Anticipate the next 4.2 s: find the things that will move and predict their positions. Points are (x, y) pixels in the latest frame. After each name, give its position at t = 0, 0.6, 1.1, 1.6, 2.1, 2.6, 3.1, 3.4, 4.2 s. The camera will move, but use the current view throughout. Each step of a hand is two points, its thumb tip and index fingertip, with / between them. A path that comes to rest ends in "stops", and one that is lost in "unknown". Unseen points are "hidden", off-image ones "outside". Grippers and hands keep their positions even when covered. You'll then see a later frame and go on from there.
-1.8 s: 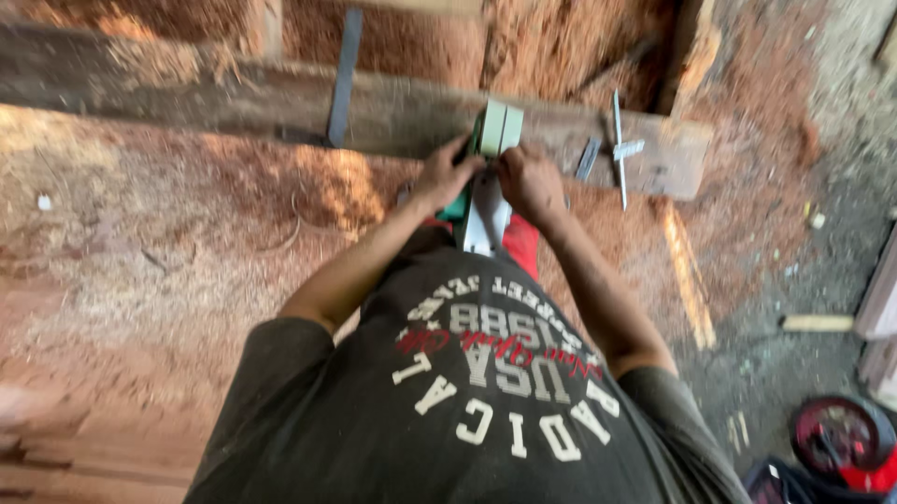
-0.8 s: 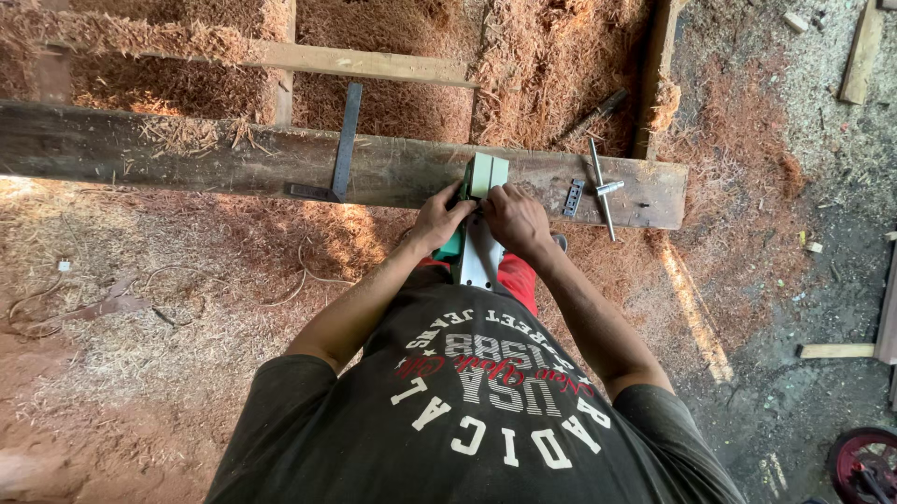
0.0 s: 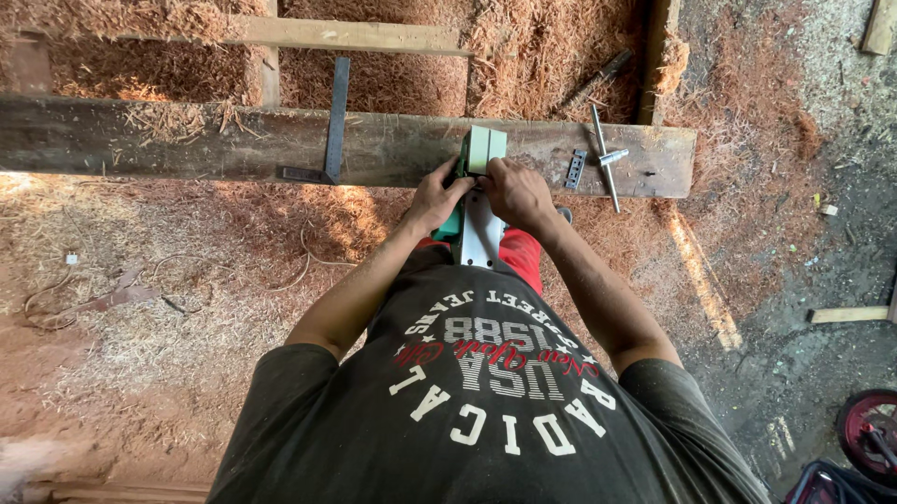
right hand: (483, 179)/(496, 180) (486, 203)/(497, 178) (487, 178)/(487, 177) (484, 184)/(492, 174) (481, 181)/(492, 177) (487, 187)/(499, 186) (478, 182)/(501, 183) (479, 174)/(495, 183) (494, 207)/(504, 196)

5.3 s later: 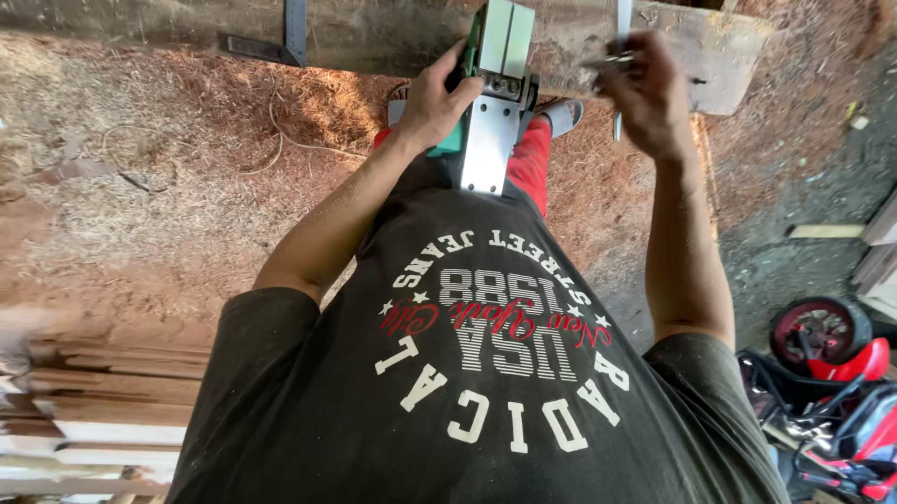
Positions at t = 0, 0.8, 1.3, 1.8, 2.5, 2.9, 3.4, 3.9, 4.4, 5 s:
green and silver electric planer: (493, 102) (499, 108) (502, 104) (501, 113) (505, 120) (506, 120) (504, 128) (505, 125) (502, 122) (501, 119)
metal T-handle socket wrench: (619, 63) (531, 84) (528, 86) (524, 84) (524, 97) (517, 80) (517, 91) stops
left hand: (477, 86)/(475, 44) (483, 85)/(483, 64) (485, 85)/(474, 52) (494, 92)/(468, 39) (505, 82)/(522, 69) (514, 92)/(512, 68) (526, 99)/(526, 88) (523, 106)/(519, 89) (525, 106)/(518, 85) (518, 98)/(524, 81)
right hand: (607, 69)/(613, 60) (540, 86)/(523, 100) (527, 86)/(514, 90) (510, 78)/(525, 55) (523, 105)/(534, 62) (532, 75)/(541, 115) (527, 88)/(530, 110) (536, 82)/(547, 86) (528, 74)/(534, 107) (531, 72)/(539, 103)

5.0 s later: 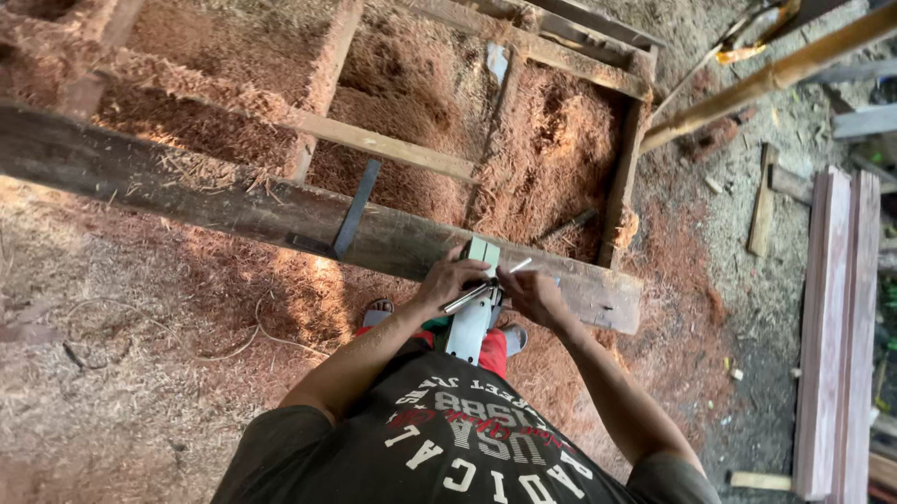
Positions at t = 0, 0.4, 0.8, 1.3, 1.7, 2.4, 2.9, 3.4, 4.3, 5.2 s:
metal T-handle socket wrench: (489, 284) (490, 286) (491, 280) (492, 273) (497, 279) (481, 273) (483, 276) (492, 275) (500, 262) (501, 267)
left hand: (485, 291)/(489, 281) (483, 294)/(490, 282) (485, 293)/(489, 275) (485, 289)/(488, 270) (486, 290)/(489, 278) (479, 284)/(486, 272) (483, 282)/(487, 276) (482, 277)/(490, 264) (500, 275)/(503, 271) (497, 276)/(501, 263)
right hand: (498, 271)/(501, 294) (478, 283)/(492, 310) (488, 283)/(510, 292) (492, 281)/(513, 295) (486, 285)/(503, 277) (474, 273)/(482, 288) (479, 262)/(492, 288) (488, 284)/(483, 269) (503, 279)/(505, 264) (499, 261)/(507, 261)

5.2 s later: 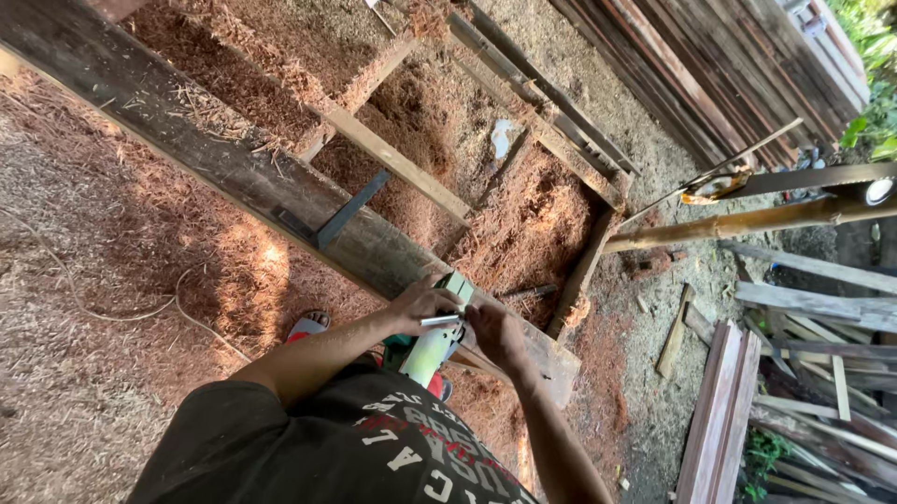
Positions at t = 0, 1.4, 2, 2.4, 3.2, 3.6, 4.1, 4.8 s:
left hand: (452, 326)/(460, 315) (434, 313)/(457, 317) (442, 330)/(451, 318) (448, 329)/(450, 319) (446, 322)/(449, 310) (439, 290)/(445, 283) (438, 301)/(432, 288) (439, 302)/(430, 281)
right hand: (466, 312)/(470, 315) (462, 315)/(460, 332) (469, 317)/(472, 310) (458, 310)/(458, 333) (453, 330)/(461, 292) (453, 317)/(461, 314) (468, 312)/(463, 310) (449, 312)/(444, 313)

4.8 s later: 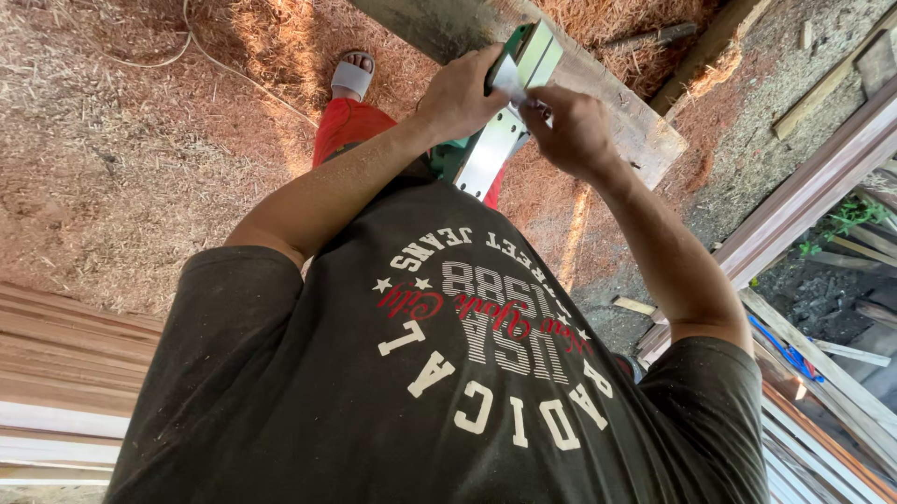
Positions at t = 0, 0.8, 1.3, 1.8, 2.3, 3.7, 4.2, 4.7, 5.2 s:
green and silver electric planer: (502, 118) (501, 113) (508, 144) (499, 151) (508, 157) (514, 159) (500, 133) (524, 143) (510, 146)
metal T-handle socket wrench: (533, 104) (536, 118) (527, 137) (541, 143) (555, 144) (564, 161) (569, 136) stops
left hand: (511, 90)/(499, 51) (509, 91)/(494, 49) (524, 116)/(517, 80) (519, 130)/(500, 79) (521, 119)/(513, 70) (530, 133)/(520, 82) (509, 115)/(503, 70) (535, 103)/(547, 65) (521, 127)/(514, 89)
right hand: (525, 108)/(517, 109) (536, 116)/(538, 104) (532, 143)/(533, 134) (515, 146)/(514, 129) (533, 135)/(542, 126) (539, 158)/(550, 147) (558, 142)/(571, 133) (555, 135)/(552, 120) (540, 139)/(544, 128)

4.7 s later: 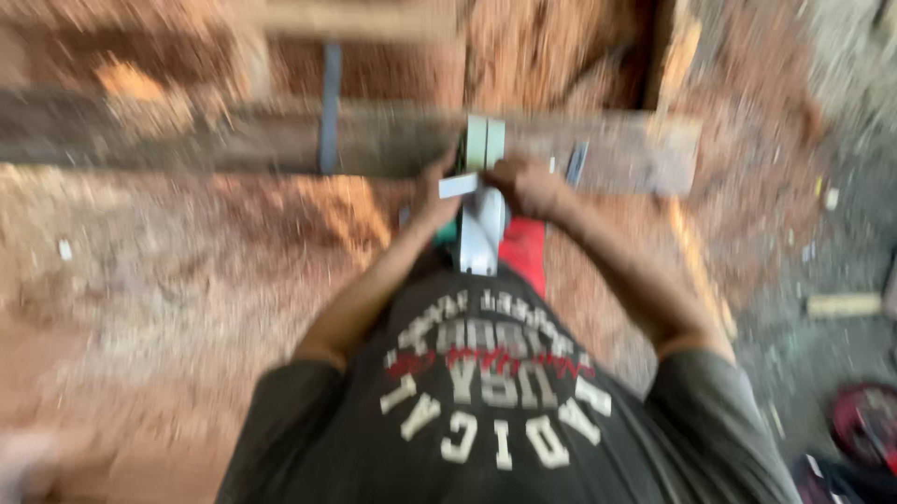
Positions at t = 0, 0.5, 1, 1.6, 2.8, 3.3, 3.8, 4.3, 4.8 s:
green and silver electric planer: (481, 200) (481, 207) (478, 205) (477, 193) (468, 202) (472, 180) (466, 186) (473, 183) (477, 185)
metal T-handle socket wrench: (488, 179) (495, 183) (492, 176) (467, 171) (472, 174) (629, 137) (615, 174) (623, 174) (623, 174)
left hand: (470, 168)/(464, 139) (476, 189)/(462, 165) (469, 171)/(466, 166) (462, 174)/(457, 150) (456, 166)/(460, 153) (454, 168)/(446, 138) (453, 152)/(445, 135) (447, 158)/(438, 144) (472, 174)/(470, 172)
right hand: (492, 183)/(483, 174) (484, 192)/(487, 182) (481, 170)/(490, 162) (473, 178)/(473, 170) (455, 185)/(460, 164) (598, 137)/(605, 126) (580, 153)/(595, 138) (509, 180)/(507, 161) (506, 180)/(504, 165)

